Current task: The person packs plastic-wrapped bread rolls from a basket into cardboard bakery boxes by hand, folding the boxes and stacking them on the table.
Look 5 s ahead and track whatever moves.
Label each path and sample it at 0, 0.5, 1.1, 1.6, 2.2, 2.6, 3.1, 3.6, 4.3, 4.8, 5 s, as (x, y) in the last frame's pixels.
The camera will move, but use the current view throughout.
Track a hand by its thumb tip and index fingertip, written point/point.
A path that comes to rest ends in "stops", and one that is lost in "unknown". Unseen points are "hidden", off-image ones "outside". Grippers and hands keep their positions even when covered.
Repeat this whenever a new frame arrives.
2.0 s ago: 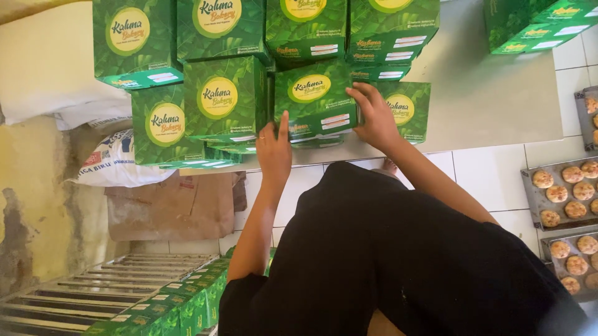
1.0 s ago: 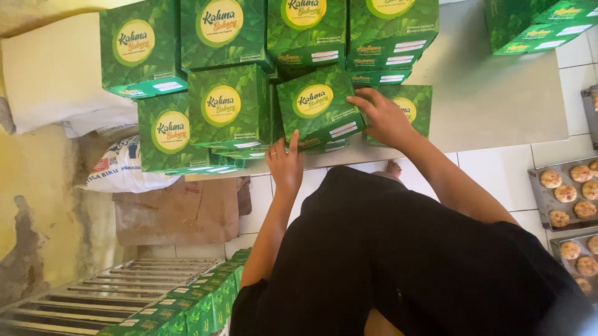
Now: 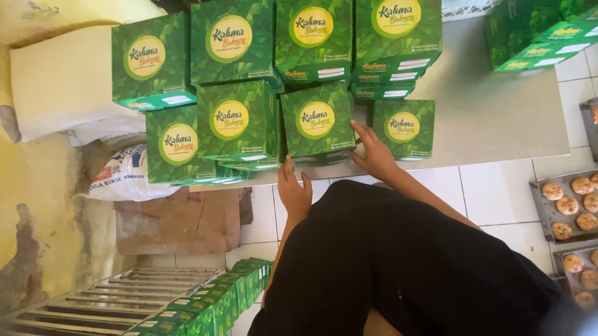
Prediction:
green cardboard bakery box: (318, 121) (308, 126) (301, 133) (301, 133) (301, 133) hidden hidden hidden hidden hidden hidden
green cardboard bakery box: (404, 129) (404, 129) (379, 130) (401, 139) (349, 134) (314, 129) (305, 139) stops
left hand: (303, 173)/(288, 156) (314, 177)/(299, 154) (314, 177)/(298, 153) (314, 178)/(297, 155) (314, 182)/(296, 159) (308, 186)/(305, 185) (323, 182)/(314, 178) (397, 137)/(390, 128) (467, 106)/(466, 89) (461, 106)/(458, 90) (462, 106)/(461, 89)
right hand: (351, 156)/(353, 121) (421, 128)/(447, 118) (404, 133)/(410, 127) (436, 140)/(439, 125) (390, 122)/(378, 108) (353, 122)/(353, 128) (387, 145)/(381, 148) outside outside outside outside

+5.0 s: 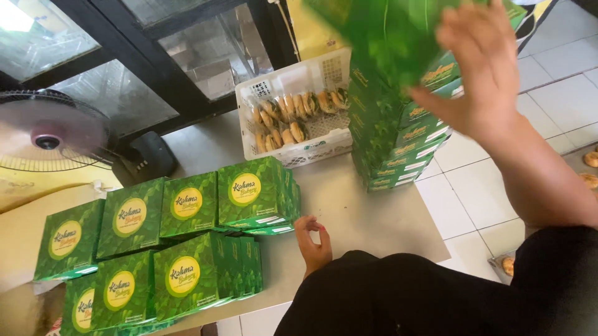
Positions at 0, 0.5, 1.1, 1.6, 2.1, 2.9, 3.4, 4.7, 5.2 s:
green cardboard bakery box: (402, 42) (315, 187) (299, 257) (276, 280) (304, 274) (313, 269) (338, 239) (339, 214) (339, 221)
plastic-wrapped bread roll: (297, 132) (297, 132) (297, 132) (297, 132) (297, 132) (297, 132) (297, 132) (309, 114) (316, 107)
left hand: (321, 228)/(313, 217) (289, 240)/(262, 223) (246, 290)/(250, 246) (227, 298)/(236, 265) (261, 277)/(266, 264) (298, 287)/(284, 247) (320, 269)/(309, 230) (328, 246)/(305, 217) (327, 252)/(304, 222)
right hand: (422, 88)/(444, 37) (374, 212)/(369, 161) (347, 258)/(341, 213) (323, 275)/(320, 236) (345, 265)/(349, 234) (293, 299)/(283, 262) (319, 270)/(304, 238) (297, 124)/(308, 117) (317, 98)/(314, 96)

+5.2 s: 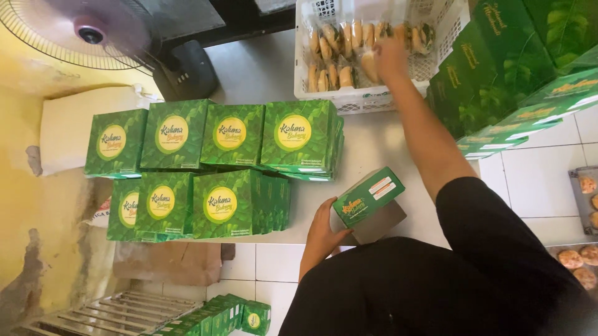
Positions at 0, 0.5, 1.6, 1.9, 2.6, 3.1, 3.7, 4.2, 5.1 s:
green cardboard bakery box: (370, 204) (356, 223) (316, 255) (315, 260) (347, 232) (359, 240) (358, 233) (352, 235) (298, 221)
plastic-wrapped bread roll: (371, 65) (360, 77) (355, 231) (357, 235) (363, 232) hidden hidden hidden hidden
left hand: (350, 231)/(333, 197) (341, 235)/(321, 197) (315, 243)/(310, 209) (316, 244)/(310, 209) (330, 236)/(323, 211) (335, 234)/(322, 209) (326, 233)/(334, 239) (342, 247)/(330, 234) (286, 240)/(286, 234)
right hand: (375, 54)/(373, 51) (383, 60)/(387, 49) (365, 236)/(367, 233) (355, 235)/(361, 226) (379, 214)/(393, 204) (387, 212)/(382, 199) (386, 212)/(378, 197) (373, 229)/(371, 208) (323, 220)/(334, 209)

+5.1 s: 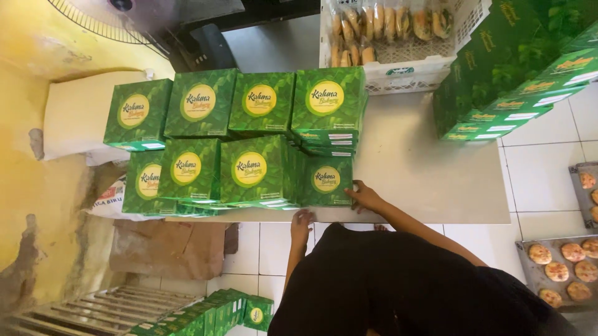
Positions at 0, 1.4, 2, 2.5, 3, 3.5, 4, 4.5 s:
green cardboard bakery box: (572, 33) (572, 33) outside (469, 86) (394, 174) (375, 184) (375, 192) (379, 183)
left hand: (305, 214)/(304, 210) (428, 152)/(426, 142) outside (479, 128)/(459, 76) (401, 194)/(376, 172) (375, 211)/(351, 184) (372, 219)/(350, 191) (368, 198)/(340, 174)
right hand: (345, 190)/(353, 182) outside outside (571, 111)/outside (414, 179)/(424, 143) (389, 195)/(426, 156) (393, 207)/(403, 179) (442, 177)/(454, 153)

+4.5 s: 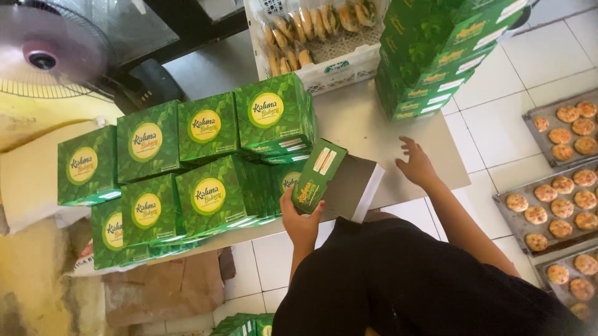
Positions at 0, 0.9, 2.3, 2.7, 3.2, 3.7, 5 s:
green cardboard bakery box: (336, 182) (370, 171) (368, 173) (366, 175) (366, 177) (361, 179) (356, 170)
plastic-wrapped bread roll: (305, 59) (304, 59) (306, 52) (314, 54) (310, 52) (314, 48) (362, 185)
left hand: (323, 201)/(293, 185) (368, 192)/(339, 166) (368, 192)/(336, 172) (366, 195)/(334, 176) (365, 198)/(333, 178) (360, 201)/(329, 181) (338, 177)/(319, 151)
right hand: (395, 161)/(401, 136) (304, 65)/(306, 68) (305, 57)/(306, 50) (321, 56)/(327, 53) (315, 62)/(323, 55) (324, 42)/(327, 42) (376, 188)/(375, 181)

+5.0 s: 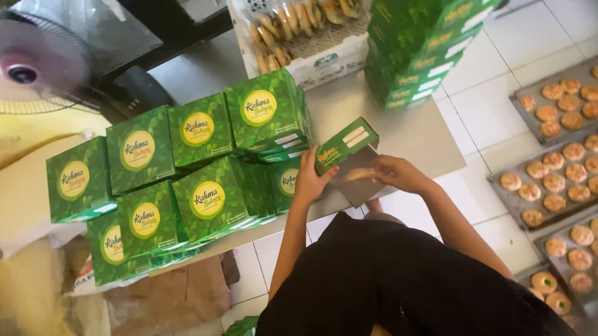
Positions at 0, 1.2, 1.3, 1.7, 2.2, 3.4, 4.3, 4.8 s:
green cardboard bakery box: (353, 161) (355, 169) (357, 172) (359, 173) (369, 159) (364, 156) (352, 159) (307, 178)
left hand: (337, 168)/(316, 144) (330, 186)/(307, 159) (330, 189)/(314, 163) (326, 186)/(322, 166) (333, 174)/(331, 162) (343, 164)/(327, 163) (340, 189)/(323, 171) (288, 209)/(285, 205)
right hand: (375, 176)/(373, 169) (378, 164)/(379, 160) (386, 163)/(387, 158) (389, 161)/(389, 153) (399, 153)/(397, 141) (392, 146)/(387, 135) (385, 163)/(380, 150) (341, 186)/(337, 172)

